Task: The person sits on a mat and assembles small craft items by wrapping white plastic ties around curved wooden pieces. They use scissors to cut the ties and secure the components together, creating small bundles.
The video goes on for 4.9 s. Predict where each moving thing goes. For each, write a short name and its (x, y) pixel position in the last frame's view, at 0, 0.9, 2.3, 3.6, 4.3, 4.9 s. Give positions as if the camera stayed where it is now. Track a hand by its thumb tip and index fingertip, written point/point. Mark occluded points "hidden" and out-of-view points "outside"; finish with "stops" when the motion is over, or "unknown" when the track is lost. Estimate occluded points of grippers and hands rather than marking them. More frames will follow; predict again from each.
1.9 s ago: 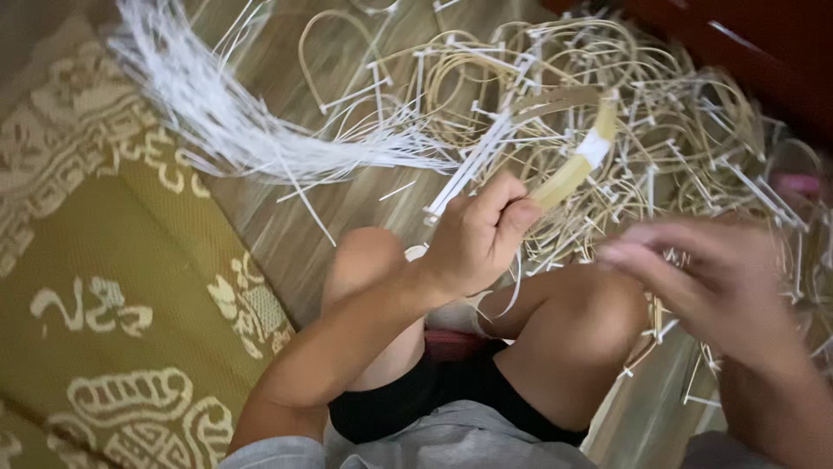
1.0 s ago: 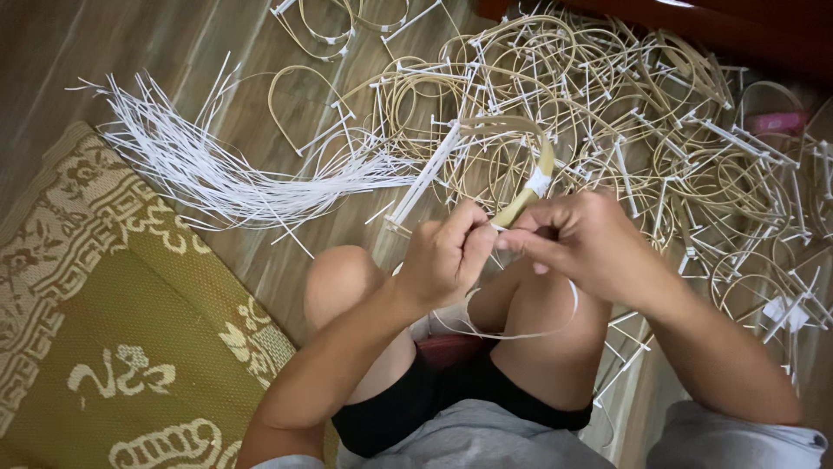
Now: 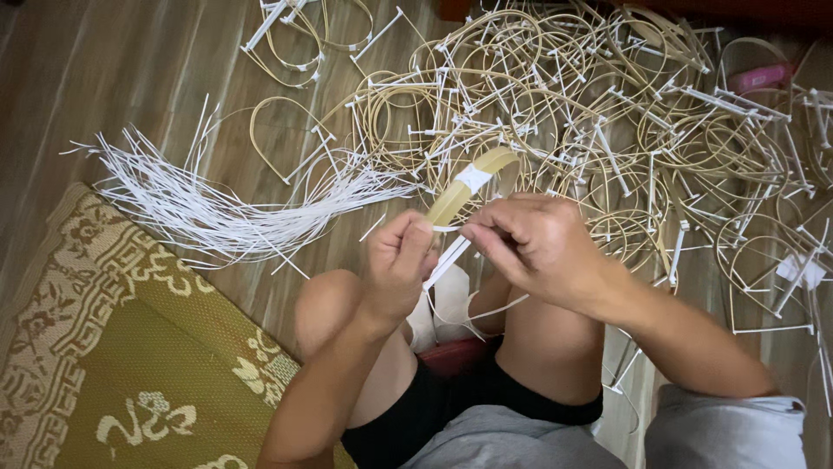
bundle of curved wooden pieces with white bindings: (462, 190) (480, 217) (500, 202) (415, 150) (420, 151) (452, 167)
white plastic tie: (501, 307) (449, 256) (409, 222) (438, 234) (438, 264) (418, 303)
left hand: (421, 223)/(430, 248) (433, 254)/(439, 278) (467, 239)/(468, 226) (398, 190)/(402, 211) (401, 196)/(408, 215) (427, 206)/(423, 220)
right hand: (473, 234)/(479, 232) (455, 203)/(444, 201) (461, 255)/(461, 248) (437, 217)/(445, 173) (436, 204)/(448, 188) (465, 228)/(459, 214)

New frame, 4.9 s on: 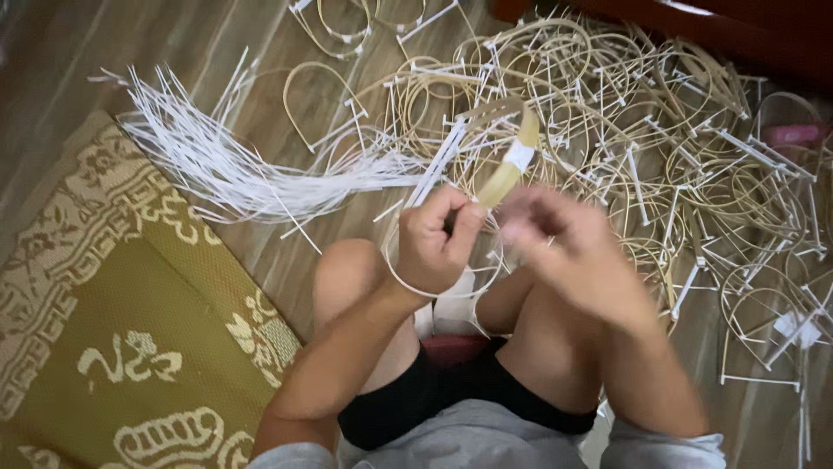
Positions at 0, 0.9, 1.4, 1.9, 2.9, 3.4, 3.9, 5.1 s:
bundle of curved wooden pieces with white bindings: (508, 169) (511, 173) (572, 258) (517, 184) (531, 172) (490, 148) (536, 161) (484, 175)
white plastic tie: (449, 294) (464, 279) (494, 237) (397, 300) (482, 276) (592, 224) (562, 232) (488, 217)
left hand: (476, 203)/(468, 215) (466, 204)/(466, 226) (507, 276)/(517, 284) (490, 228)/(495, 236) (496, 214)/(495, 228) (465, 179)/(457, 204) (505, 204)/(494, 217) (508, 249)/(521, 241)
right hand: (510, 231)/(505, 216) (512, 235)/(505, 235) (481, 207)/(471, 204) (507, 249)/(515, 200) (563, 219)/(548, 224) (706, 229)/(712, 217) (652, 253)/(668, 203) (507, 233)/(513, 198)

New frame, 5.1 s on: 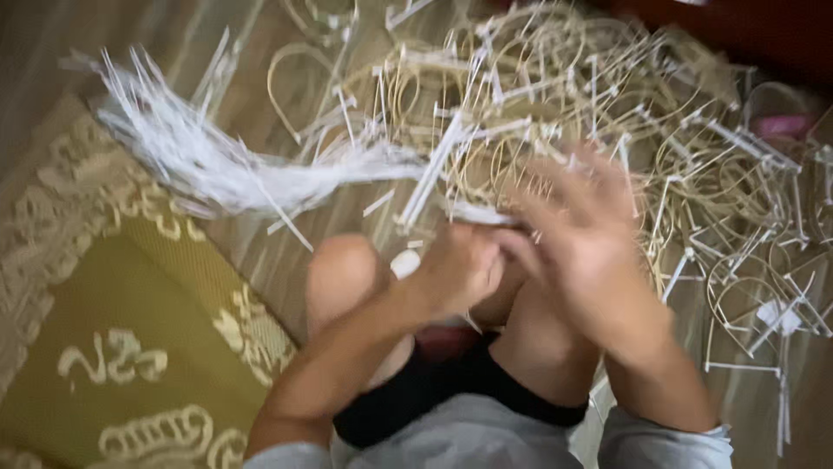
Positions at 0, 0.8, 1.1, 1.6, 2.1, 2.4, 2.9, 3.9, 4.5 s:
bundle of curved wooden pieces with white bindings: (475, 169) (517, 149) (415, 98) (537, 178) (530, 174) (568, 232) (520, 143) (511, 174) (519, 175)
white plastic tie: (479, 214) (543, 169) (527, 193) (519, 237) (488, 212) (482, 216) (494, 228) (535, 216) (511, 180)
left hand: (499, 246)/(512, 239) (482, 201)/(484, 219) (391, 147)/(399, 173) (503, 221)/(485, 235) (491, 233)/(493, 238) (501, 260)/(513, 274) (497, 244)/(502, 255) (472, 213)/(472, 231) (488, 226)/(474, 210)
right hand: (499, 233)/(507, 196) (549, 184)/(538, 191) (627, 190)/(635, 164) (530, 259)/(523, 235) (508, 208)/(499, 207) (478, 191)/(479, 176) (517, 250)/(526, 208) (536, 236)/(528, 236) (515, 211)/(518, 212)

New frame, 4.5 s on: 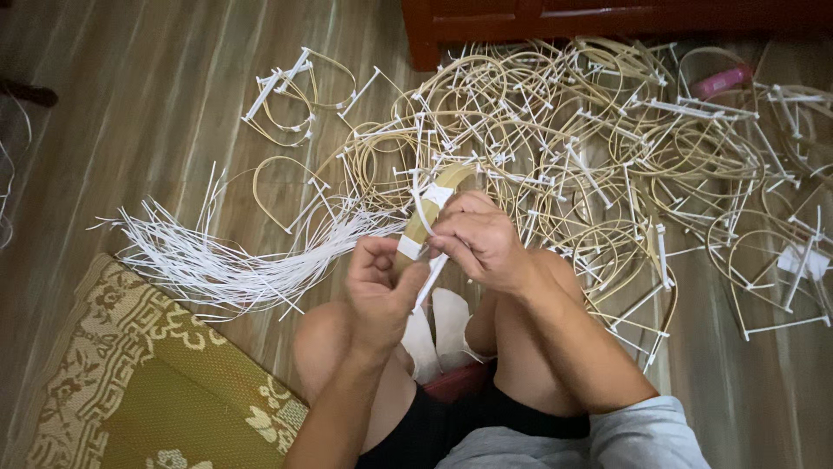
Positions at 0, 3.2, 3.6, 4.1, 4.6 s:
bundle of curved wooden pieces with white bindings: (429, 208) (431, 421) (466, 447) (451, 452) (449, 458)
white plastic tie: (422, 215) hidden (311, 405) stops
right hand: (435, 240)/(437, 239) (492, 352)/(469, 334) (509, 336)/(495, 319) stops

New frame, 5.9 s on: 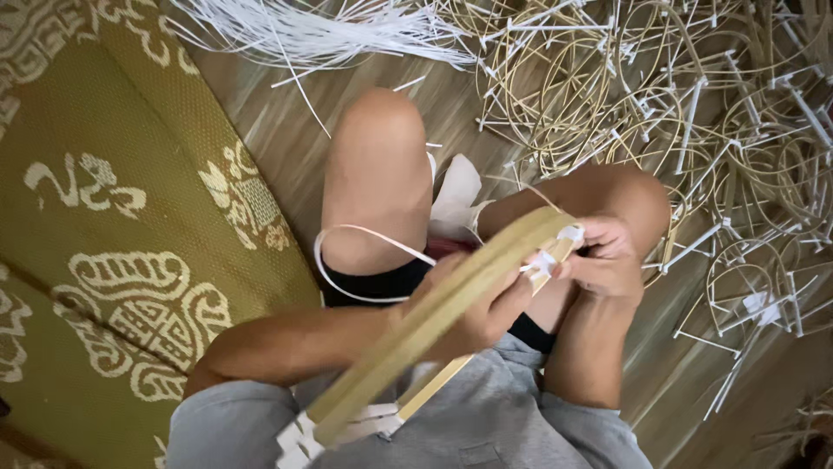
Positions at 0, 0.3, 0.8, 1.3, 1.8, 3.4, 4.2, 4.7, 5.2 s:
bundle of curved wooden pieces with white bindings: (429, 326) (420, 318) (422, 314) (413, 306) (411, 306) (410, 322) (414, 309) (455, 330) (457, 333)
white plastic tie: (338, 229) (341, 238) (358, 261) (352, 267) hidden (460, 323) (503, 134) (446, 262) (427, 88)
left hand: (519, 291)/(536, 269) (537, 274)/(557, 242) (548, 263)/(572, 240) (550, 268)/(570, 252) (561, 258)/(562, 257) (552, 266)/(570, 253) (274, 41)/outside (512, 230)/(509, 213) (491, 204)/(498, 184)
right hand: (561, 271)/(551, 242) (556, 262)/(547, 230) (562, 260)/(549, 233) (557, 259)/(547, 228) (555, 257)/(546, 232) (559, 271)/(552, 252) (553, 261)/(539, 229) (551, 267)/(545, 229) (554, 261)/(544, 223)

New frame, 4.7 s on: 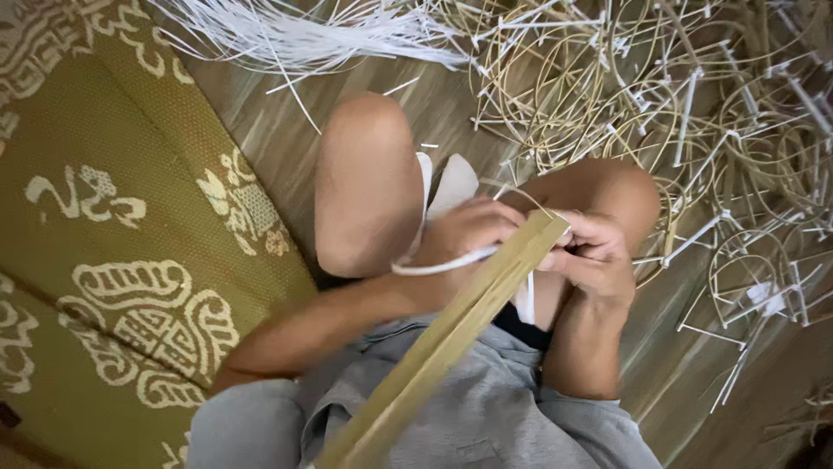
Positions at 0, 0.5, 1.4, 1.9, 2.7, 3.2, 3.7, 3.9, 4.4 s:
bundle of curved wooden pieces with white bindings: (449, 332) (452, 336) (437, 327) (453, 315) (434, 25) (429, 57) (420, 77) (423, 83) (421, 84)
white plastic tie: (436, 266) (411, 92) (353, 250) (407, 176) (380, 137) (376, 160) (384, 149) (385, 150) (390, 164)
single curved wooden piece with white crossbar: hidden hidden hidden hidden (595, 288) (595, 288) (588, 290) (617, 305) (636, 314)
left hand: (500, 232)/(497, 215) (479, 206)/(486, 186) (478, 242)/(501, 231) (497, 212)/(514, 210) outside outside (378, 26)/(377, 36) (383, 35)/(379, 37) (388, 43)/(372, 26)
right hand: (544, 267)/(536, 229) (547, 260)/(535, 222) (527, 250)/(527, 209) (530, 226)/(529, 179) (549, 259)/(556, 265) (525, 288)/(534, 294) (517, 277)/(528, 283) (554, 277)/(561, 282) (528, 299)/(538, 308)

